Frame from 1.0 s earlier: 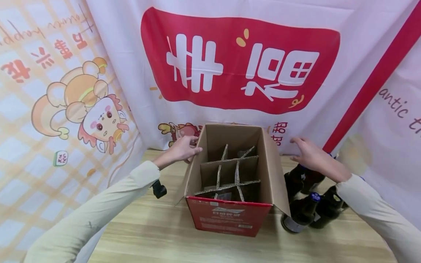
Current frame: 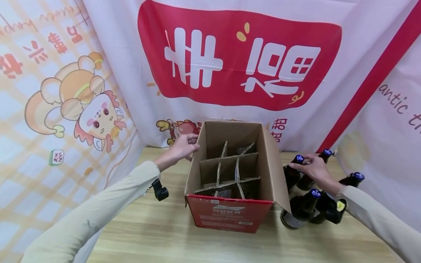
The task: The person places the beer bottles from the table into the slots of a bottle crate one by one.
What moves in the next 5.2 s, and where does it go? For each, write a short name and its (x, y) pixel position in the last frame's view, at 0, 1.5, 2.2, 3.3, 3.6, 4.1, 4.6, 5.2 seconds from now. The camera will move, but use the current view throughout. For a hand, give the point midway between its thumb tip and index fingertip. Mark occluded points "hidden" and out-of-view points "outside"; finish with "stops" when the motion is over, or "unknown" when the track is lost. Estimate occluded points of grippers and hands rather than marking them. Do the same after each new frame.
brown beer bottle with blue cap: (291, 174) (302, 147) (292, 117) (220, 130) (214, 139) (210, 146) (210, 151) (212, 150)
right hand: (290, 161) (313, 114) (313, 82) (225, 98) (213, 114) (207, 134) (207, 147) (222, 135)

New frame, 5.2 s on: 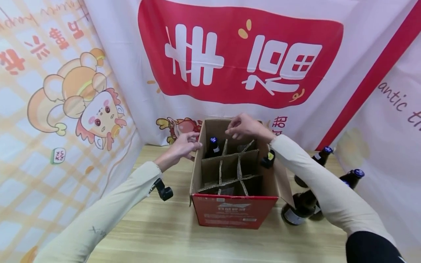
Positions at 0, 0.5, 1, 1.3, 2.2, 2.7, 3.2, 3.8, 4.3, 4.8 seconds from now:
brown beer bottle with blue cap: (299, 209) (299, 209) (299, 209) (299, 209) (296, 174) (294, 171) (297, 167) (303, 154) (304, 126) (270, 116)
right hand: (224, 133) (252, 135) (279, 155) (299, 190) (292, 164) (289, 163) (295, 153) (314, 126) (320, 97) (277, 84)

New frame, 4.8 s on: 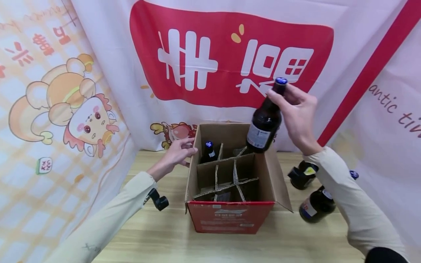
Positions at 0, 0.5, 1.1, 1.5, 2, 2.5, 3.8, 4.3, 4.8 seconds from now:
brown beer bottle with blue cap: (265, 121) (237, 130) (231, 141) (229, 147) stops
brown beer bottle with blue cap: (318, 206) (318, 206) (318, 206) (318, 206) (318, 206) (318, 206) (321, 201) (303, 186) (293, 175)
right hand: (271, 87) (237, 99) (227, 123) (226, 138) (227, 143) (234, 139) (332, 187) (302, 175) (291, 162)

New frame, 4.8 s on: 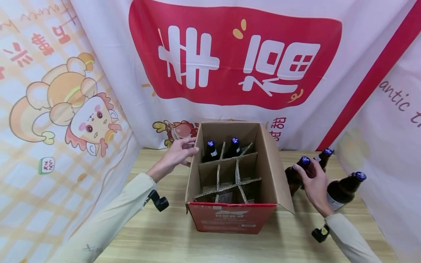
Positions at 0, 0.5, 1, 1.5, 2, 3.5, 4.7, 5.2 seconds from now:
brown beer bottle with blue cap: (295, 177) (294, 175) (299, 173) (307, 153) (298, 127) (246, 163) (247, 170) (247, 170)
right hand: (295, 162) (298, 159) (309, 151) (316, 127) (308, 92) (243, 150) (241, 145) (255, 128)

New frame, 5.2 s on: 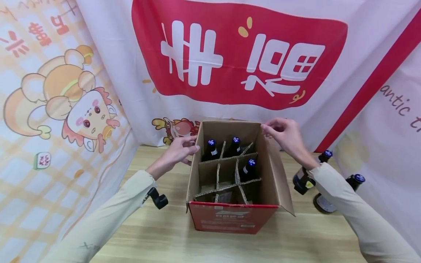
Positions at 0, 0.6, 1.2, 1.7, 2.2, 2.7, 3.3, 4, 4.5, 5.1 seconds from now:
brown beer bottle with blue cap: (308, 174) (308, 174) (308, 174) (309, 172) (309, 171) (308, 171) (302, 170) (300, 164) (306, 151) (305, 136)
right hand: (258, 128) (292, 133) (315, 143) (318, 150) (317, 152) (315, 153) (310, 150) (307, 143) (317, 127) (318, 101)

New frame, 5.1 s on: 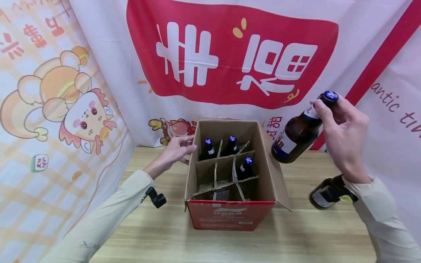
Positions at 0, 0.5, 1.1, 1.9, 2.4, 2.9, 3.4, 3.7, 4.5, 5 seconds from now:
brown beer bottle with blue cap: (299, 132) (267, 135) (243, 146) (206, 159) (205, 165) (205, 176) stops
right hand: (311, 100) (274, 98) (244, 111) (207, 129) (198, 142) (200, 165) (200, 168) (203, 164) (222, 150) (238, 144)

